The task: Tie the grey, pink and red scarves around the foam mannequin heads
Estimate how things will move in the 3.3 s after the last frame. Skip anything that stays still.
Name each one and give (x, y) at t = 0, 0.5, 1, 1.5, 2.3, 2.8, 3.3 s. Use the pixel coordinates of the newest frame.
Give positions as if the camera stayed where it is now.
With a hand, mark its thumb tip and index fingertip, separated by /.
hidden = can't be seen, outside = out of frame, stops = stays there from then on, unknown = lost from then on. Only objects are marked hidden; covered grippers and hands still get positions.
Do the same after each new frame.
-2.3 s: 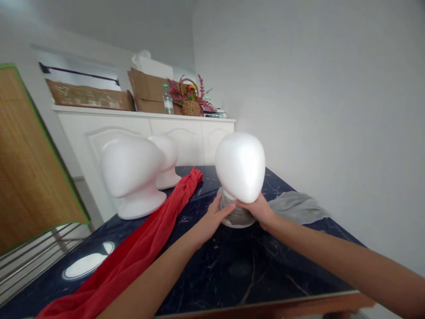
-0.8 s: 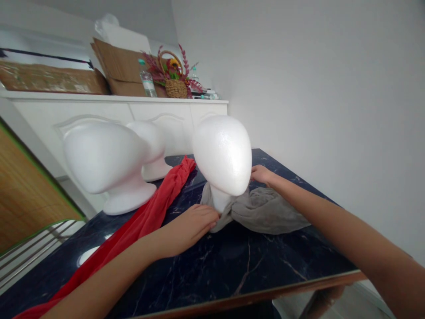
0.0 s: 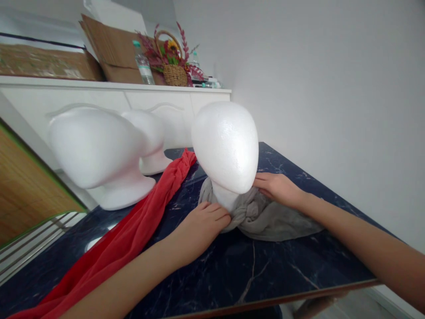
white foam mannequin head: (225, 157) (225, 157) (225, 157) (225, 157) (225, 157) (227, 158) (187, 111)
grey scarf: (258, 215) (248, 232) (246, 238) (228, 208) (257, 213) (280, 224) (280, 224)
left hand: (221, 225)/(227, 226) (201, 233)/(209, 220) (206, 226)/(207, 232) (185, 222)/(202, 216) (177, 215)/(189, 224) (228, 209)/(217, 173) (209, 187)/(182, 151)
right hand: (259, 188)/(249, 190) (262, 192)/(252, 187) (250, 202)/(247, 205) (273, 195)/(264, 190) (289, 199)/(282, 202) (259, 190)/(248, 176) (211, 196)/(211, 176)

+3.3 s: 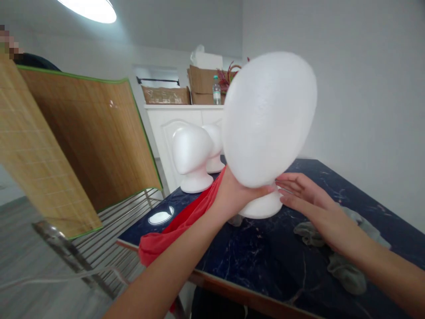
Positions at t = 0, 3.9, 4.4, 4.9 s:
white foam mannequin head: (268, 131) hidden (135, 177) hidden
right hand: (279, 196)/(277, 181) (274, 227)/(265, 216) (318, 277)/(305, 258) (262, 251)/(269, 199)

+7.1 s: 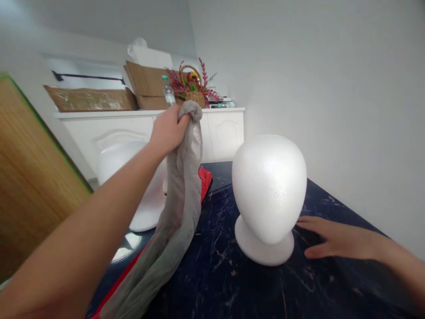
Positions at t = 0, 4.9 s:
grey scarf: (176, 217) (319, 232)
left hand: (182, 113)/(178, 116) (230, 250)/(230, 244)
right hand: (308, 253)/(291, 224) (325, 241)/(321, 244)

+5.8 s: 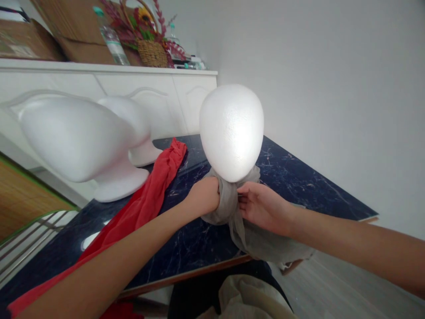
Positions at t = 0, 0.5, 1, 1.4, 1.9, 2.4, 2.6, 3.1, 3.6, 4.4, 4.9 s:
grey scarf: (242, 225) (245, 231) (235, 215) (232, 221) (222, 202) (194, 228) (194, 221) (223, 230) (235, 224) (247, 218) (251, 215)
right hand: (237, 192)/(229, 198) (231, 208)/(219, 199) (255, 194)/(255, 195) (245, 215)/(239, 207) (249, 200)/(259, 194) (249, 194)/(261, 191) (251, 194)/(259, 191) (259, 198)/(247, 197) (274, 227)/(265, 229) (245, 193)/(235, 204) (253, 180)/(253, 189)

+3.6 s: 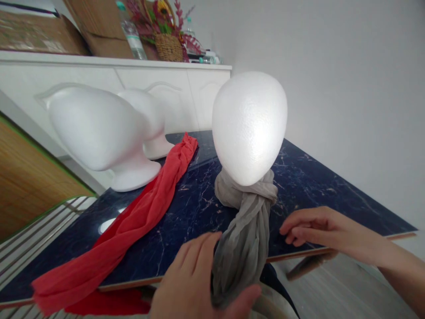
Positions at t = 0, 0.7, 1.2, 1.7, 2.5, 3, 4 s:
white foam mannequin head: (249, 136) (249, 136) (249, 136) (252, 138) (280, 95) (270, 106) (262, 89)
grey scarf: (247, 225) (261, 220) (265, 217) (258, 233) (306, 180) (305, 180) (277, 131)
left hand: (250, 277)/(222, 231) (268, 243)/(266, 230) (275, 285)/(266, 259) (249, 193)/(237, 164) (272, 134)/(259, 118) (268, 138)/(255, 127) (259, 138)/(258, 130)
right hand: (292, 233)/(280, 234) (260, 193)/(249, 205) (268, 181)/(267, 190) (248, 186)/(254, 160) (274, 125)/(273, 116) unknown

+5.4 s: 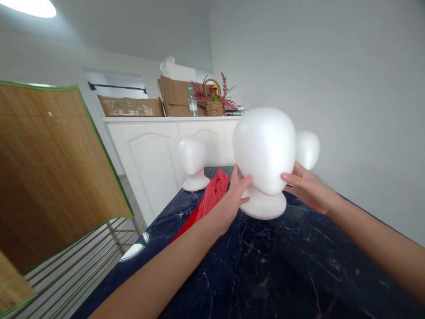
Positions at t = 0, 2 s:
white foam mannequin head: (264, 161) (286, 187)
coral pink scarf: (206, 204) (198, 219)
right hand: (279, 175)/(274, 154) (321, 201)/(314, 198)

